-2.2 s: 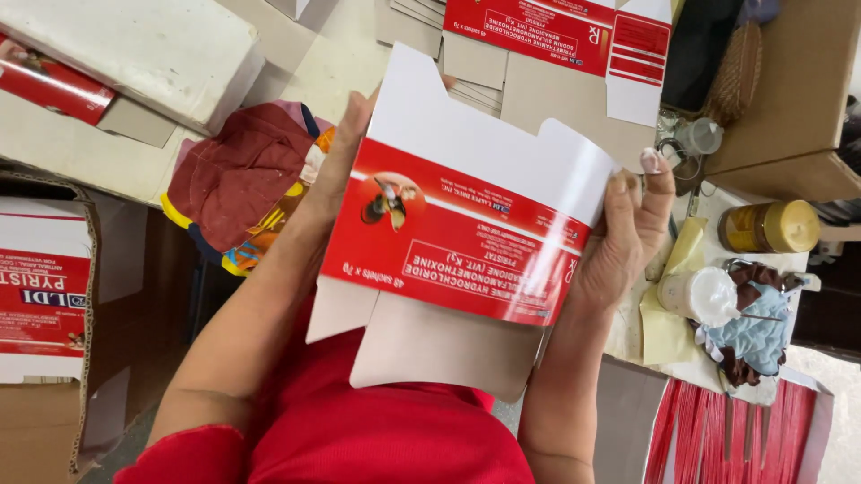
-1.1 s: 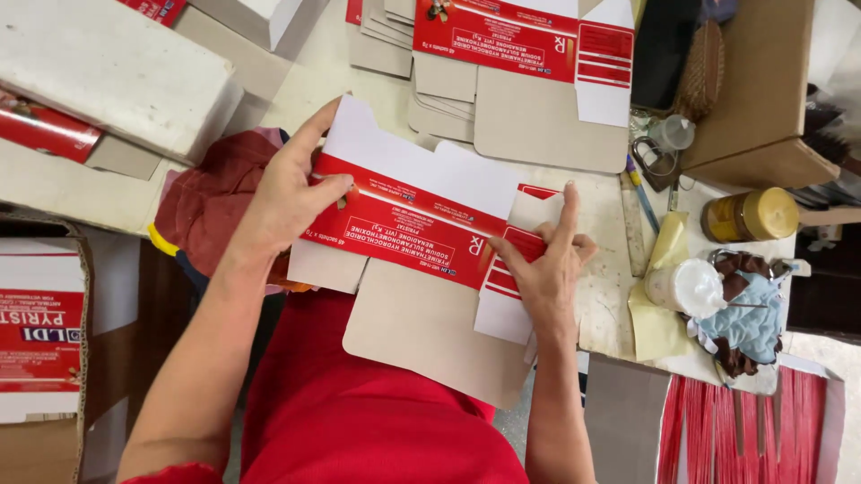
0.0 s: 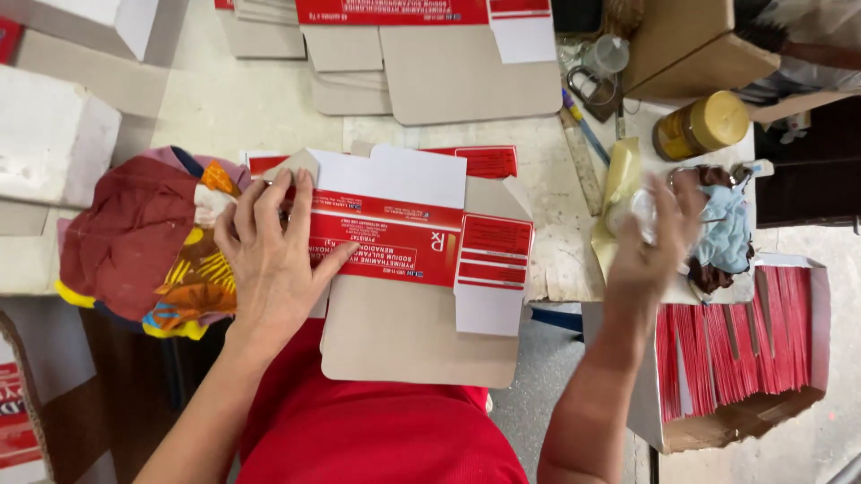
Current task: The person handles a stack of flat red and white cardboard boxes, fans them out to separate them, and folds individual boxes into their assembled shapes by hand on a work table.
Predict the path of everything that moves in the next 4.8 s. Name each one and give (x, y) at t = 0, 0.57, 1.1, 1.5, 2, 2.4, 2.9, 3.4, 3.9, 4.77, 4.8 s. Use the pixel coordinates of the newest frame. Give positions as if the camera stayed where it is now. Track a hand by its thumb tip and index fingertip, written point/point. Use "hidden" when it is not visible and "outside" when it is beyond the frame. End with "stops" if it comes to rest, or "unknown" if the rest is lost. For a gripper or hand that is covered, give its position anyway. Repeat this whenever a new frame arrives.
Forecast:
red and white cardboard box: (401, 262) (397, 262) (380, 262) (367, 262) (368, 288) (379, 292) (384, 298) (363, 265) (367, 254) hidden hidden
red and white cardboard box: (430, 34) (430, 34) (430, 34) (430, 34) (430, 34) (430, 34) (430, 34) (430, 34) (430, 34) (368, 230) (368, 229)
left hand: (354, 247)/(302, 177) (353, 252)/(297, 181) (346, 248)/(285, 217) (347, 238)/(344, 178) (370, 196)/(376, 175) (398, 316)/(396, 306) (402, 277)/(402, 261) (337, 203)/(336, 186) (336, 205)/(367, 152) (181, 126)/(254, 113) (182, 124)/(256, 110)
right hand: (625, 223)/(639, 177) (543, 210)/(524, 196) (331, 188)/(275, 165) (438, 213)/(473, 157) (456, 238)/(477, 180) (438, 174)/(433, 81) (489, 207)/(484, 129) (465, 178)/(482, 128) (500, 84)/(562, 15) (477, 190)/(506, 122) (461, 179)/(477, 110)

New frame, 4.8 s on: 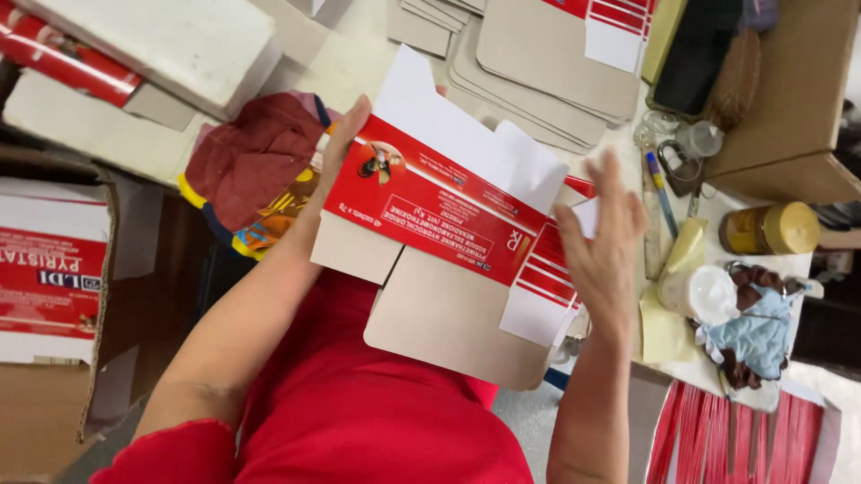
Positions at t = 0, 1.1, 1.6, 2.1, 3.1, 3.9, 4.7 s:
red and white cardboard box: (451, 229) (432, 237) (453, 252) (454, 257) (454, 254) (451, 254) (458, 271)
left hand: (366, 84)/(418, 92) (376, 153)/(388, 111) (433, 242)/(396, 135) (434, 247)/(414, 155) (431, 244)/(406, 159) (430, 241)/(387, 183) (498, 192)/(502, 173)
right hand: (569, 211)/(624, 156) (525, 236)/(617, 201) (542, 247)/(632, 207) (655, 295)/(696, 263) (627, 252)/(606, 223) (434, 204)/(404, 157) (521, 282)/(567, 212)

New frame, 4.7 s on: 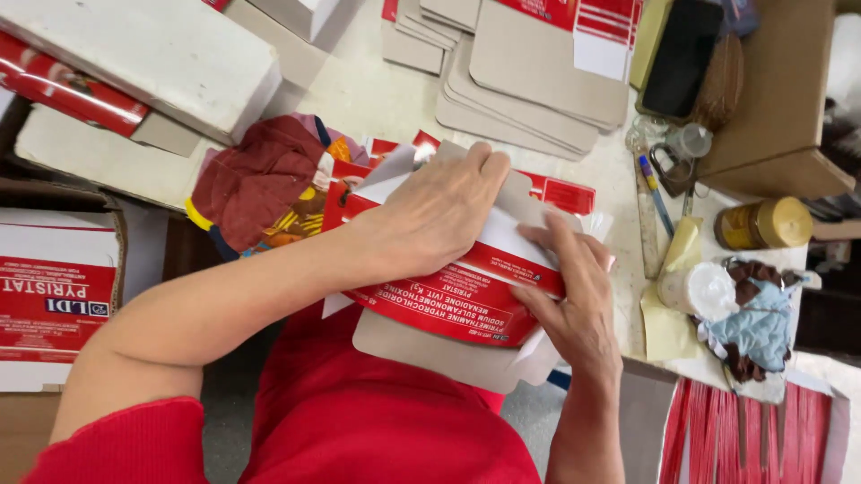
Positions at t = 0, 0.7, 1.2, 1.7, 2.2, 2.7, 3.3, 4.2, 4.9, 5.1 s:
red and white cardboard box: (451, 276) (481, 296) (438, 268) (445, 244) (445, 250) hidden hidden hidden hidden hidden
red and white cardboard box: (535, 34) (535, 34) (535, 34) (535, 34) (530, 22) (432, 219) (454, 251) (475, 276) (457, 249) (479, 255)
left hand: (483, 196)/(486, 177) (514, 286)/(515, 268) (443, 228)/(428, 228) (453, 227)/(470, 164) (453, 234)/(488, 194) (389, 202)/(400, 186) (321, 160)/(370, 124) (367, 188)/(376, 204) (381, 187)/(365, 121) (392, 185)/(363, 102)
right hand: (512, 283)/(552, 211) (521, 256)/(530, 158) (560, 218)/(597, 186) (564, 124)/(625, 69) (615, 81)/(668, 22) (625, 288)/(705, 227) (508, 194)/(558, 133) (598, 250)/(625, 223) (554, 230)/(606, 196) (541, 257)/(632, 208)

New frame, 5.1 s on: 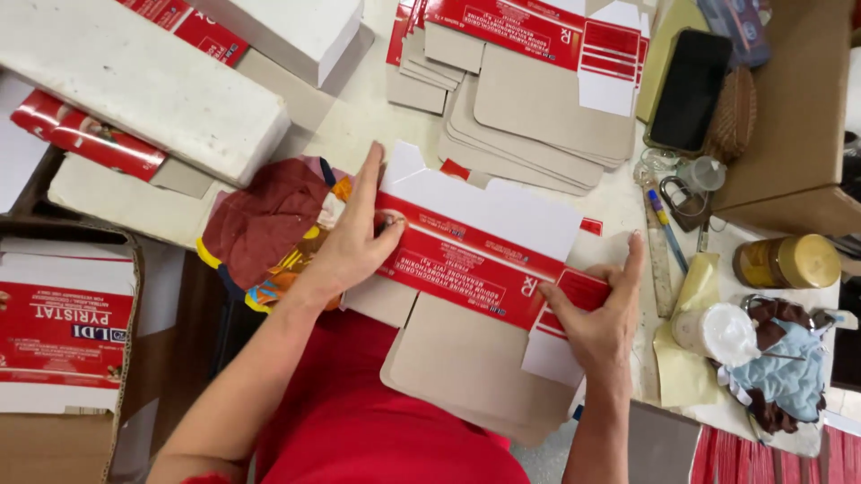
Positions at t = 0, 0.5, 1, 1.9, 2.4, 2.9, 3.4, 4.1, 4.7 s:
red and white cardboard box: (478, 293) (474, 295) (478, 294) (482, 294) (483, 298) (468, 290) (449, 293) (456, 286) (483, 303)
left hand: (397, 219)/(369, 143) (449, 260)/(418, 186) (455, 274)/(426, 193) (455, 276)/(421, 202) (455, 280)/(418, 204) (440, 278)/(398, 232) (443, 267)/(460, 213) (445, 224)/(485, 174) (515, 262)/(509, 247)
right hand: (546, 287)/(637, 236) (526, 275)/(607, 231) (543, 270)/(604, 227) (641, 275)/(638, 250) (637, 288)/(619, 265) (434, 230)/(401, 196) (513, 256)/(573, 210) (553, 239)/(626, 215) (516, 342)/(585, 260)

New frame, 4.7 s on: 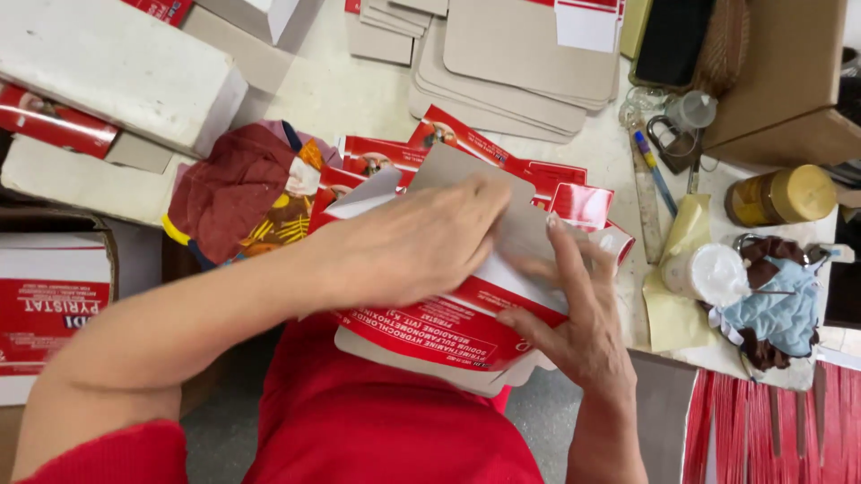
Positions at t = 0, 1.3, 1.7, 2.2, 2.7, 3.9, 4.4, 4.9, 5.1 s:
red and white cardboard box: (451, 289) (444, 296) (440, 248) (438, 253) (424, 261) hidden hidden hidden hidden
red and white cardboard box: (514, 20) (514, 20) (514, 20) (514, 20) outside (402, 249) (455, 263) (435, 237) (455, 246)
left hand: (487, 242)/(482, 226) (453, 262)/(456, 250) (424, 185)/(461, 152) (411, 198)/(448, 149) (406, 203)/(442, 160) (280, 137)/(323, 133) (388, 199)/(385, 200) (359, 168)/(346, 94) (411, 209)/(385, 136)
right hand: (497, 325)/(562, 236) (583, 232)/(604, 193) (533, 183)/(558, 141) (561, 53)/outside (604, 30)/outside (548, 174)/(606, 115) (592, 224)/(655, 186) (521, 211)/(592, 161) (535, 216)/(602, 171)

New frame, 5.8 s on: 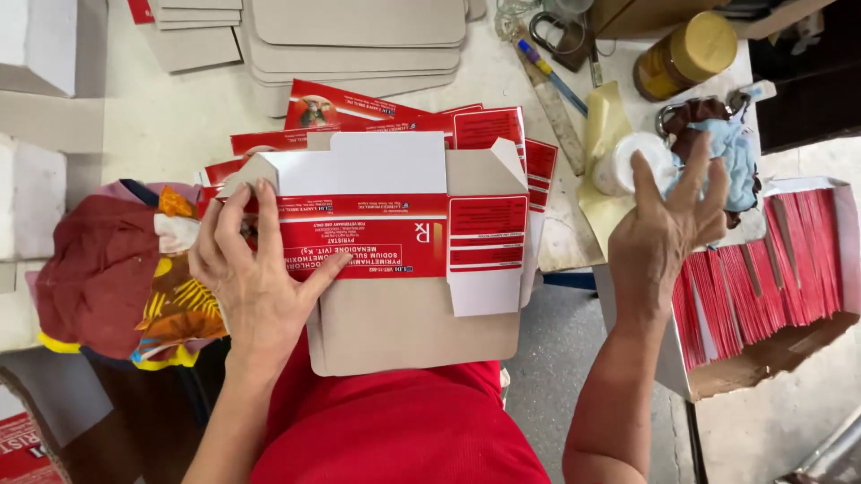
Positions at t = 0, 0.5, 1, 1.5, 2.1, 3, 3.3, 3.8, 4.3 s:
red and white cardboard box: (387, 255) (388, 261) (378, 264) (342, 268) (358, 275) (367, 282) (359, 286) (352, 258) (353, 255)
left hand: (349, 259)/(265, 191) (347, 255)/(260, 187) (339, 253)/(266, 223) (328, 264)/(248, 226) (320, 201)/(333, 118) (387, 287)/(382, 284) (370, 264)/(354, 263) (308, 205)/(298, 148) (337, 196)/(319, 147)
right hand: (656, 207)/(635, 163) (548, 176)/(527, 168) (398, 177)/(365, 150) (426, 187)/(405, 137) (476, 187)/(556, 138) (379, 210)/(306, 104) (436, 196)/(411, 92) (420, 154)/(405, 95) (396, 9)/outside

